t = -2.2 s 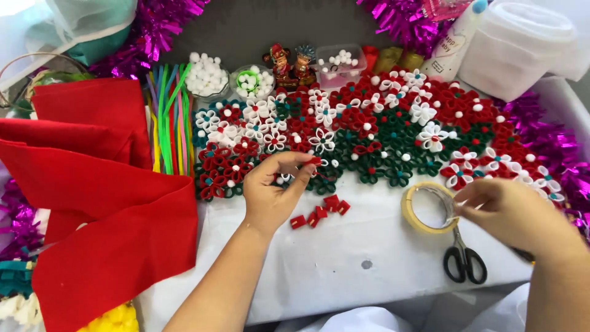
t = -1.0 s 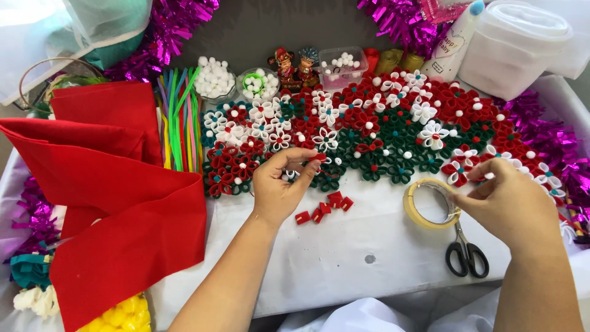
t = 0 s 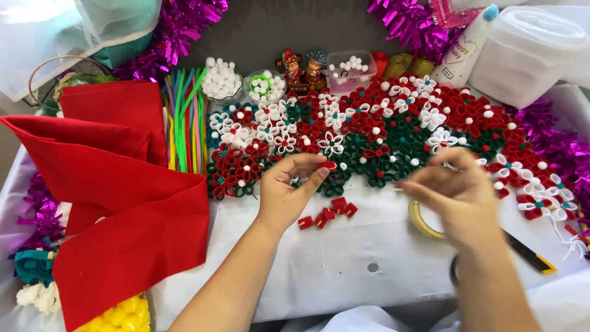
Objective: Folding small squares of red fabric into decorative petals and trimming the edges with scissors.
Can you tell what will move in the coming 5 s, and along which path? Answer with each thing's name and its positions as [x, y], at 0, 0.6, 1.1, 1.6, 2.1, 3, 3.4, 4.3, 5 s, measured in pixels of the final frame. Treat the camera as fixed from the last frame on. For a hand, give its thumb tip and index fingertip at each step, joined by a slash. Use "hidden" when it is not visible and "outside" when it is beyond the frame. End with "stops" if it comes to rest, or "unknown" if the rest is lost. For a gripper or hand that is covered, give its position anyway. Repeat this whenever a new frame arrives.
red folded fabric petal cluster: [327, 166] [337, 176] [339, 178] [338, 178] [336, 175] [290, 150] [303, 155] [330, 179] [332, 177]
left hand: [326, 172]/[323, 159] [343, 183]/[338, 167] [342, 185]/[338, 170] [342, 186]/[338, 172] [339, 180]/[336, 166] [290, 151]/[292, 140] [306, 160]/[305, 147] [336, 184]/[335, 174] [335, 183]/[336, 172]
right hand: [414, 188]/[432, 163] [354, 178]/[374, 157] [349, 179]/[375, 159] [346, 181]/[380, 161] [358, 177]/[382, 152] [317, 217]/[307, 195] [322, 223]/[303, 206] [354, 177]/[368, 161] [352, 178]/[371, 164]

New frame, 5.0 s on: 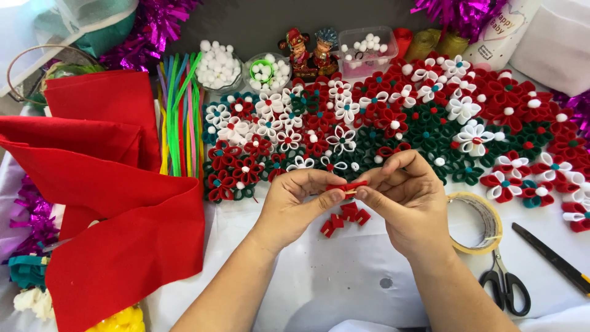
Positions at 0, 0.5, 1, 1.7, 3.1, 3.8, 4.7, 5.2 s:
red folded fabric petal cluster: [337, 188] [336, 188] [333, 191] [341, 180] [340, 182] [342, 181] [343, 189] [348, 194]
left hand: [342, 195]/[343, 182] [343, 193]/[341, 181] [340, 195]/[337, 183] [335, 187]/[335, 169] [336, 187]/[337, 173] [337, 188]/[338, 174] [341, 195]/[339, 180] [345, 202]/[343, 187]
right hand: [362, 191]/[385, 176] [358, 195]/[383, 180] [359, 195]/[378, 176] [367, 186]/[395, 180] [496, 232]/[496, 216] [495, 235]/[509, 222] [364, 193]/[396, 182] [364, 197]/[401, 184]

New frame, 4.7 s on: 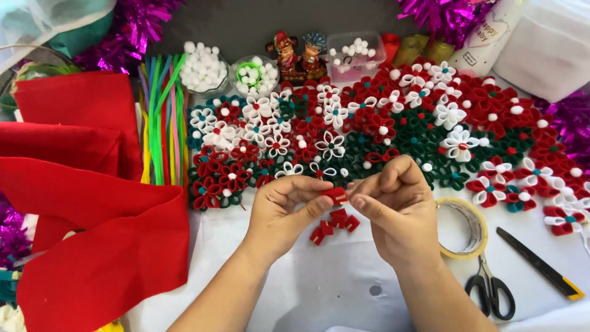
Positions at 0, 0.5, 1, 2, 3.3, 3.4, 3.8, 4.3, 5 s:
red folded fabric petal cluster: [334, 196] [339, 202] [338, 200] [314, 175] [332, 198] [332, 199] [332, 200] [327, 196] [330, 189]
red folded fabric petal: hidden hidden hidden [332, 221] [351, 199] [352, 200] [351, 203] hidden hidden
left hand: [332, 202]/[330, 187] [337, 209]/[335, 193] [338, 205]/[336, 193] [312, 185]/[311, 166] [333, 206]/[329, 191] [336, 209]/[329, 191] [338, 208]/[331, 193] [332, 203]/[305, 175] [331, 197]/[308, 163]
right hand: [356, 200]/[387, 189] [356, 205]/[392, 191] [351, 198]/[407, 185] [331, 230]/[323, 221] [351, 207]/[377, 193] [350, 208]/[379, 192] [349, 209]/[376, 193] [347, 211]/[362, 194] [353, 198]/[371, 186]

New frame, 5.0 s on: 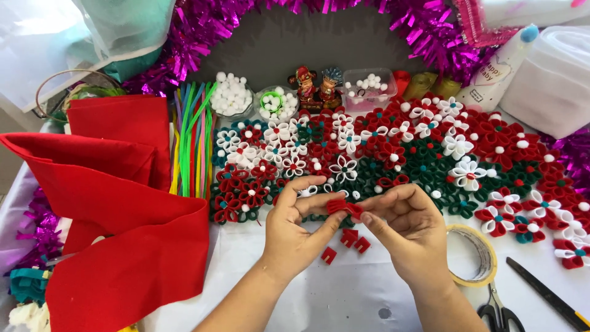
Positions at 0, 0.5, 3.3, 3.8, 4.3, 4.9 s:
red folded fabric petal cluster: [343, 208] [352, 215] [321, 250] stops
black-handled scissors: [500, 317] [500, 317] [500, 317] [500, 317] [541, 313] hidden
left hand: [345, 215]/[324, 183] [355, 231]/[347, 194] unknown
right hand: [365, 218]/[382, 207] [360, 221]/[377, 210] outside outside/[537, 323] outside/[563, 320] unknown

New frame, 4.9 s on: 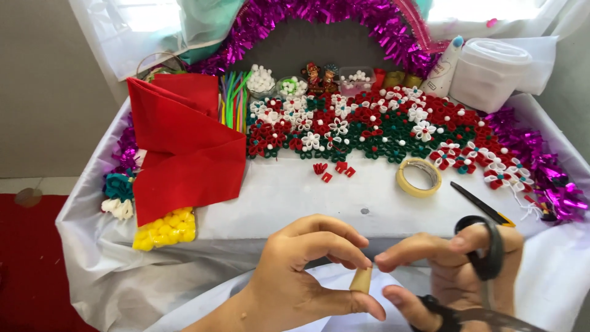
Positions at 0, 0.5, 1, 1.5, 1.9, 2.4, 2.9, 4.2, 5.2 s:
black-handled scissors: [470, 290] [441, 259] [447, 262] [434, 257] [434, 240] [433, 254] [438, 276] [424, 240] [422, 231]
piece of beige masking tape: [361, 279] [363, 278] [372, 289] [379, 291] [380, 275] [369, 256] [371, 252] [371, 244] [364, 257]
left hand: [375, 316]/[364, 265] [377, 313]/[362, 268] [377, 316]/[366, 273] [375, 288]/[370, 275] [381, 297]/[364, 278] [364, 260]/[358, 264] [369, 260]/[363, 261] [361, 252]/[359, 248] [359, 244]/[351, 224]
right hand: [389, 294]/[455, 253] [379, 283]/[419, 233] [383, 287]/[420, 236] [386, 284]/[410, 238] [386, 269]/[413, 227] [381, 276]/[429, 237] [377, 267]/[409, 273] [376, 260]/[417, 228] [385, 249]/[408, 224]

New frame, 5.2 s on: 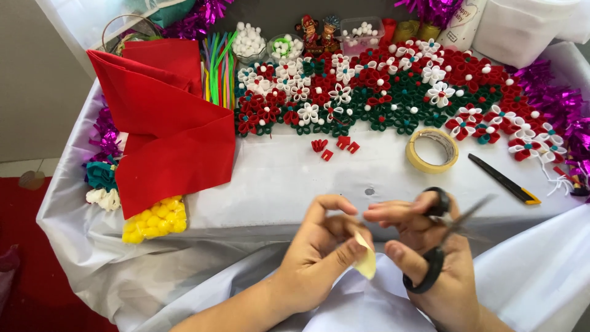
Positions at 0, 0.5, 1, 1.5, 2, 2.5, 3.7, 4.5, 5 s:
black-handled scissors: [438, 239] [440, 240] [405, 252] [405, 258] [407, 259] [408, 261] [408, 259] [434, 234] [423, 229]
piece of beige masking tape: [365, 257] [364, 256] [357, 247] [356, 248] [359, 250] [359, 252] [359, 249] [370, 244] [373, 254]
left hand: [359, 243]/[350, 217] [366, 251]/[352, 213] [359, 236]/[359, 239] [356, 246]/[353, 244] [359, 249]/[358, 247] [360, 249]/[360, 246] [360, 249]/[358, 247] [367, 255]/[362, 254] [366, 263]/[364, 260]
right hand: [390, 249]/[418, 218] [388, 256]/[421, 218] [375, 272]/[396, 239] [388, 287]/[434, 267] [390, 287]/[437, 269] [393, 290]/[441, 271] [392, 285]/[440, 269] [397, 257]/[416, 205] [384, 250]/[408, 217]

